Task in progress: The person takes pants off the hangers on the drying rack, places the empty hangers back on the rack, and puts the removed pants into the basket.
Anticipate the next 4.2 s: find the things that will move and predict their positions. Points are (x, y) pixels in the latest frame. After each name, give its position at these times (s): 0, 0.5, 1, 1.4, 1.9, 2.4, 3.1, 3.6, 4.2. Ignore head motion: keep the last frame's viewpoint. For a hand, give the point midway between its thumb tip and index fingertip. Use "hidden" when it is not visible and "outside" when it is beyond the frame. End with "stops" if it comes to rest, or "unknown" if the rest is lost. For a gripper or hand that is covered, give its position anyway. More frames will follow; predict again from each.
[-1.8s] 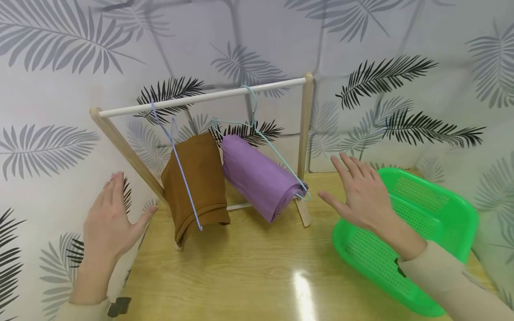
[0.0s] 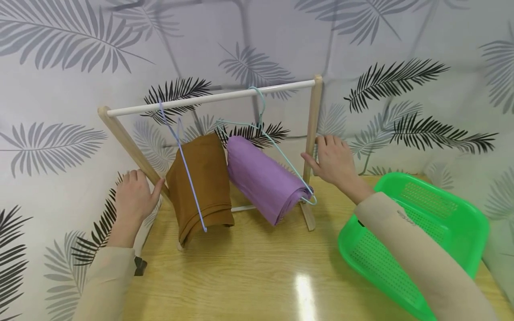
wooden drying rack: (213, 97) (213, 97) (215, 98) (221, 98) (228, 98) (235, 98) (248, 98) (255, 97) (263, 97)
purple folded pants: (266, 180) (266, 180) (267, 180) (270, 181) (275, 181) (281, 182) (288, 184) (294, 184) (298, 185)
light teal hanger: (265, 136) (265, 136) (267, 136) (271, 137) (276, 137) (283, 138) (293, 139) (299, 140) (305, 140)
left hand: (162, 179) (161, 180) (161, 180) (165, 179) (169, 178) (174, 177) (182, 176) (187, 175) (192, 174)
right hand: (308, 150) (309, 152) (310, 154) (315, 155) (321, 156) (326, 159) (336, 161) (341, 163) (347, 166)

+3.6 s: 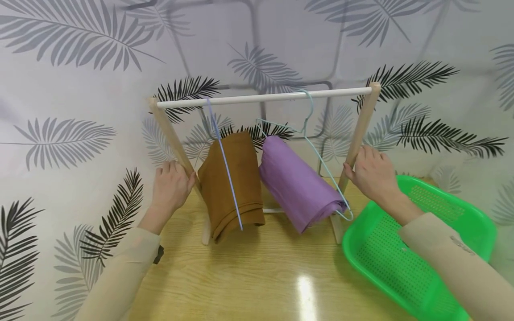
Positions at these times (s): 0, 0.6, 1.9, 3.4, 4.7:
wooden drying rack: (263, 97) (271, 97) (275, 98) stops
left hand: (193, 173) (198, 172) (202, 173) (239, 184) (330, 187)
right hand: (347, 164) (353, 167) (357, 167) stops

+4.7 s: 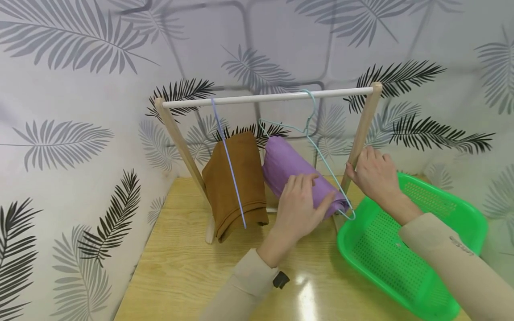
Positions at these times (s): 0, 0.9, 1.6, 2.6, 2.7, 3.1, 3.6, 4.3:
purple folded pants: (297, 174) (297, 174) (294, 165) (308, 174) (310, 176) (312, 180) stops
left hand: (322, 184) (330, 171) (319, 172) (302, 175) (300, 176) (291, 174) (286, 174) (285, 173)

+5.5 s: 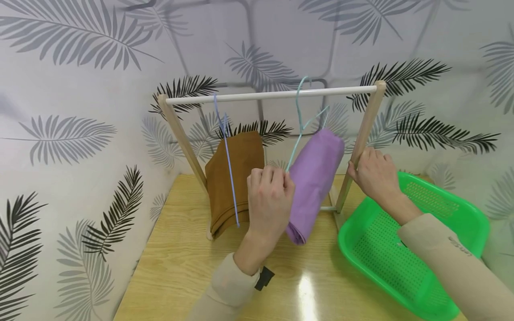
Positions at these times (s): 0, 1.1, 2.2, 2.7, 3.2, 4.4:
purple folded pants: (314, 183) (312, 201) (316, 204) stops
light teal hanger: (301, 136) (303, 160) (305, 161) stops
left hand: (284, 178) (286, 198) (288, 200) stops
right hand: (352, 163) (352, 170) (342, 192) (330, 200) (326, 197) (318, 190)

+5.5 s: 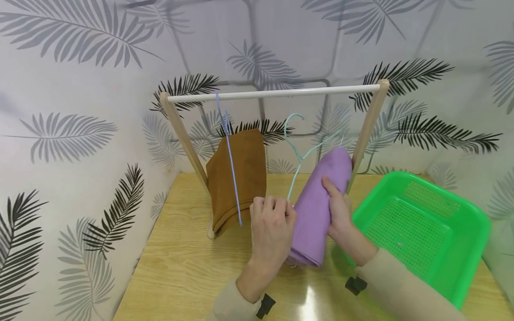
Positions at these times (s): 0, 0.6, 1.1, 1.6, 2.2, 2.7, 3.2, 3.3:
purple folded pants: (320, 206) (320, 201) (319, 198) (322, 197) (323, 191) (325, 185) (336, 178) (340, 178)
light teal hanger: (301, 165) (299, 165) (295, 166) (293, 169) (288, 169) (287, 170) stops
left hand: (285, 206) (285, 206) (284, 207) (281, 208) (277, 208) stops
right hand: (321, 179) (316, 173) (315, 169) (320, 161) (319, 154) (321, 150) (339, 140) (345, 138)

